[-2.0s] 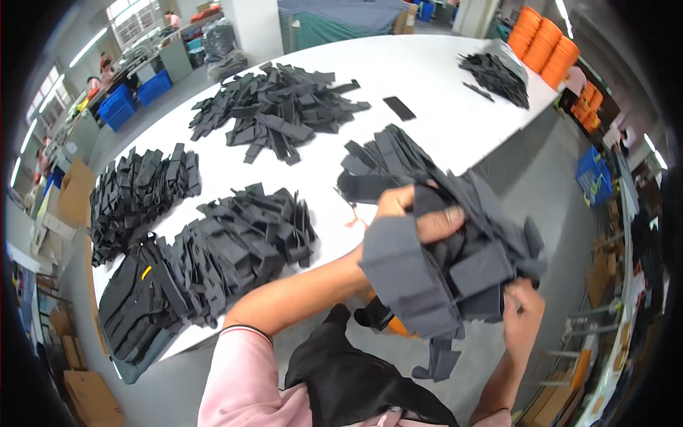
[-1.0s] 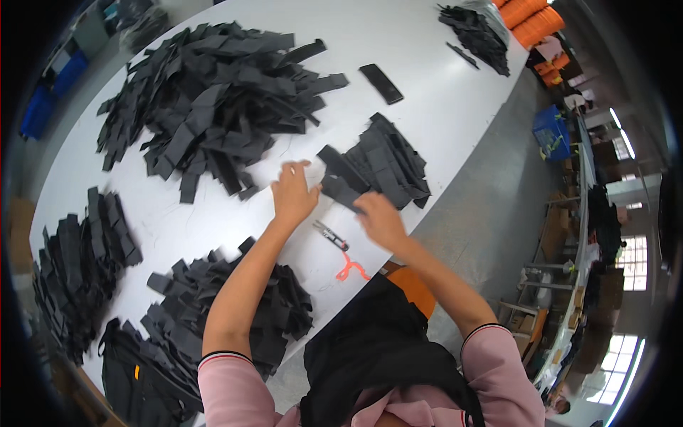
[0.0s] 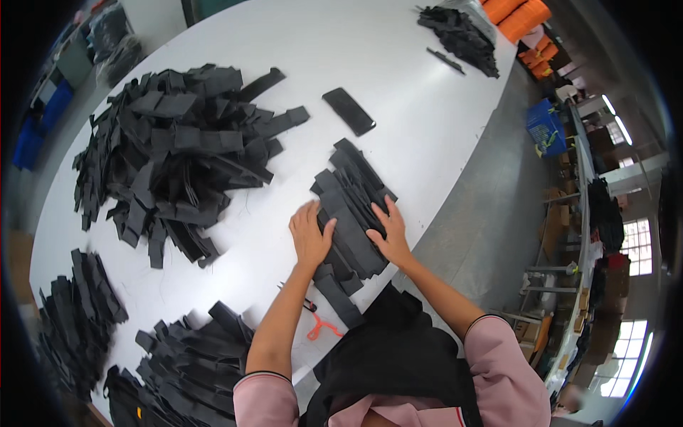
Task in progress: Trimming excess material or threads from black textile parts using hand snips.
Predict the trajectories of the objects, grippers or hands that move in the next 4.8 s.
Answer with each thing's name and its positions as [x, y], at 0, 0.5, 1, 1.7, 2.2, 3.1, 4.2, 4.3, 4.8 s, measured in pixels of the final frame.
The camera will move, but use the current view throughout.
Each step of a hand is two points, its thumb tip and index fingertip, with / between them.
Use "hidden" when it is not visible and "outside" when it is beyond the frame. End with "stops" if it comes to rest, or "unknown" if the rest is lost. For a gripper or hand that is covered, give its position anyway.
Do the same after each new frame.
thread snips with orange cord: [305, 303] [305, 303] [274, 275] [394, 261] [373, 294] [385, 291] [334, 293] [336, 295] [347, 294]
dark grey fabric strip with loops: [338, 297] [338, 297] [338, 297] [338, 297] [338, 297] [338, 297] [324, 315] [325, 319] [349, 332]
left hand: [335, 221]/[318, 202] [281, 328]/[279, 325] [323, 313]/[307, 310] [236, 345]/[227, 344] [189, 362]/[171, 356] [217, 389]/[203, 382] [337, 331]/[313, 320] [328, 331]/[315, 326] [338, 334]/[345, 327]
right hand: [368, 232]/[375, 206] [333, 310]/[320, 305] [281, 285]/[268, 267] [393, 279]/[391, 274] [365, 314]/[362, 311] [381, 302]/[374, 303] [333, 326]/[319, 297] [335, 329]/[318, 305] [360, 317]/[346, 316]

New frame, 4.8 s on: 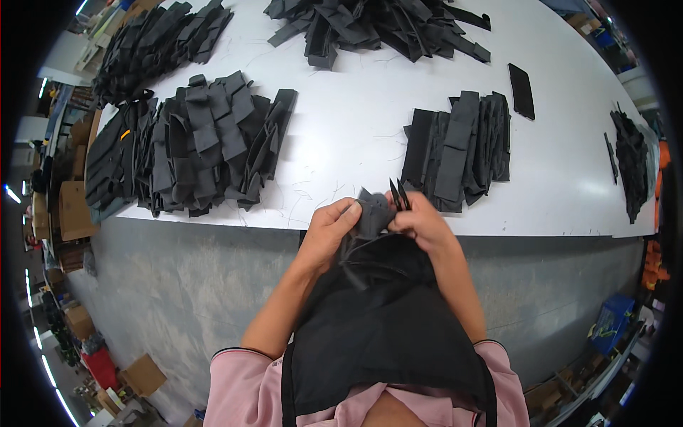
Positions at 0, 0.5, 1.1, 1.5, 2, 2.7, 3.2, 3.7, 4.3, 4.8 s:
thread snips with orange cord: [400, 197] [387, 216] [404, 219] [398, 228] [390, 228] [394, 233] [397, 236] [384, 244] [407, 239] [404, 216]
dark grey fabric strip with loops: [368, 221] [357, 218] [357, 233] [361, 235] [364, 238] [364, 246] [364, 251] [365, 251] [365, 226] [369, 198]
left hand: [357, 208]/[369, 214] [342, 186]/[358, 204] [351, 196]/[364, 215] [359, 201]/[372, 218] [361, 203]/[372, 223] unknown
right hand: [391, 223]/[379, 211] [394, 225]/[385, 193] [405, 229]/[381, 211] [402, 236]/[398, 215] [397, 236]/[393, 214] [401, 241]/[390, 230] [402, 244]/[396, 230] [400, 251]/[392, 240] [405, 246]/[402, 226] [392, 226]/[386, 204]

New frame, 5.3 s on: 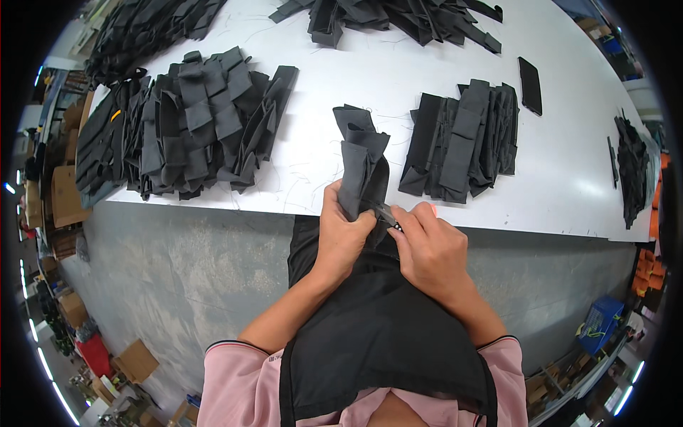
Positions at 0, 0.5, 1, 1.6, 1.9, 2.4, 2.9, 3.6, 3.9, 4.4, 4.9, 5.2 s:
thread snips with orange cord: [390, 218] [393, 216] [394, 218] [383, 239] [384, 239] [380, 208] [406, 217] [396, 216] [394, 219] [392, 228] [369, 225] [358, 221]
dark grey fabric strip with loops: [362, 174] [362, 171] [359, 160] [353, 170] [357, 171] [359, 164] [357, 169] [357, 179] [359, 183] [362, 181] [338, 174] [345, 176]
left hand: [372, 211]/[356, 183] [369, 208]/[354, 181] [346, 164]/[372, 162] [332, 164]/[366, 157] [336, 166]/[367, 157] [347, 179]/[370, 170] [342, 176]/[362, 174] [342, 182]/[355, 181] [345, 184]/[357, 185] [345, 185]/[363, 185] [338, 175]/[340, 205] [350, 187]/[350, 208]
right hand: [397, 232]/[397, 210] [399, 233]/[400, 213] [386, 225]/[392, 209] [383, 244]/[386, 230] [382, 242]/[385, 226] [382, 215]/[386, 196] [400, 221]/[405, 206] [398, 225]/[404, 210] [401, 226]/[403, 213] [389, 229]/[390, 217] [365, 232]/[368, 215] [355, 227]/[358, 209]

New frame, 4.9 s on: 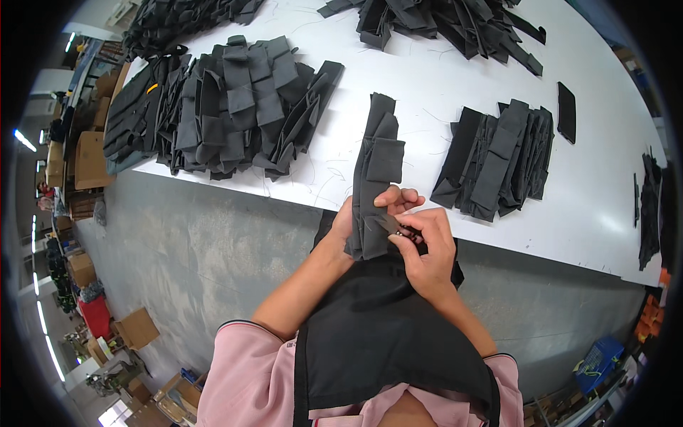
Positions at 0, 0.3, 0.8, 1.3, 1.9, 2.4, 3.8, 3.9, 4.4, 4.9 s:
thread snips with orange cord: [400, 230] [391, 224] [402, 226] [417, 215] [434, 203] [428, 211] [463, 198] [466, 199] stops
dark grey fabric strip with loops: [377, 176] [383, 179] [384, 178] [390, 186] [393, 205] [387, 210] [401, 235] [402, 234] [400, 236] [412, 191]
left hand: [376, 177]/[375, 207] [387, 190]/[384, 210] [386, 184]/[386, 203] [369, 173]/[404, 178] [393, 182]/[406, 187] [387, 191]/[396, 198] [416, 188]/[431, 181] [420, 185]/[436, 184] [420, 193]/[433, 186] [423, 211]/[431, 184]
right hand: [395, 236]/[401, 220] [387, 230]/[393, 213] [398, 229]/[402, 216] [392, 231]/[403, 207] [436, 209]/[440, 192] [432, 220]/[435, 204] [449, 199]/[458, 185] [458, 202]/[468, 189] [457, 201]/[457, 191] [460, 205]/[460, 198]

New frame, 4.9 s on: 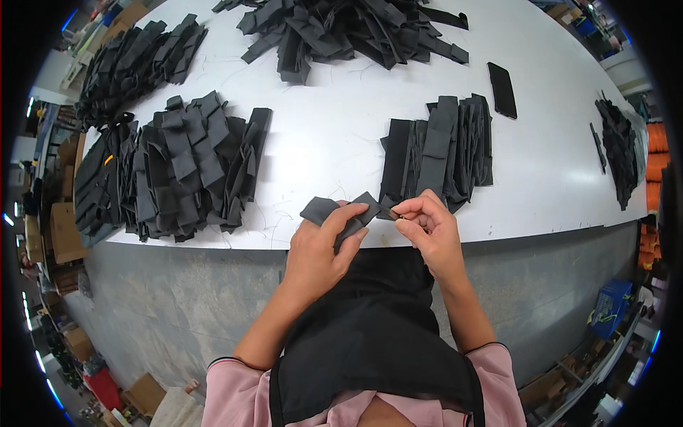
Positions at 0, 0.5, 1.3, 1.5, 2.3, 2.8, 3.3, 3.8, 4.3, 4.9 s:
thread snips with orange cord: [404, 217] [405, 221] [391, 182] [406, 222] [389, 233] [380, 226] [381, 247] [369, 244] [371, 245] [380, 249]
dark grey fabric strip with loops: [347, 219] [340, 221] [360, 236] [350, 241] [355, 235] [360, 222] [357, 228] [355, 230] [357, 228] [348, 225]
left hand: [362, 235]/[363, 208] [357, 229]/[353, 212] [360, 252]/[368, 220] [362, 234]/[365, 232] [364, 235]/[365, 231] [361, 235]/[352, 233] [360, 236]/[356, 236] [356, 245]/[351, 249] [356, 247]/[349, 247] [343, 225]/[355, 223]
right hand: [397, 220]/[397, 212] [394, 224]/[400, 214] [373, 196]/[372, 192] [400, 224]/[406, 205] [388, 235]/[390, 222] [378, 231]/[378, 218] [375, 249]/[369, 239] [371, 252]/[373, 233] [372, 251]/[375, 237] [378, 255]/[382, 242]

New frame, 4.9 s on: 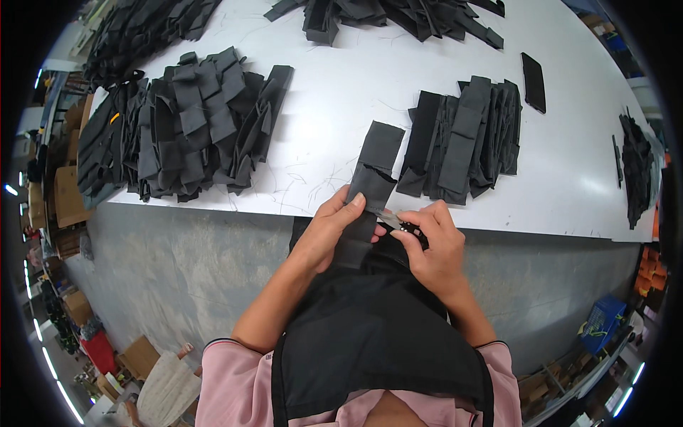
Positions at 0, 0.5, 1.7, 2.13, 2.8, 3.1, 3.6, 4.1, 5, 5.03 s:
thread snips with orange cord: [401, 224] [389, 220] [412, 199] [403, 201] [400, 199] [413, 189] [397, 231] [379, 231] [388, 208] [390, 213]
dark grey fabric strip with loops: [369, 194] [368, 194] [371, 196] [382, 193] [385, 194] [383, 177] [331, 161] [337, 156] stops
left hand: [364, 194]/[375, 193] [362, 196]/[374, 195] [368, 205]/[375, 194] [376, 212]/[376, 198] [378, 214]/[375, 201] [376, 196]/[379, 191] [318, 147]/[342, 150] [323, 142]/[345, 143] [335, 146]/[355, 144] [333, 145]/[353, 143]
right hand: [398, 231]/[405, 217] [393, 228]/[398, 213] [411, 204]/[416, 189] [404, 204]/[406, 187] [402, 203]/[403, 188] [408, 190]/[413, 176] [396, 240]/[398, 221] [385, 241]/[386, 226] [370, 221]/[369, 201] [373, 230]/[368, 214]

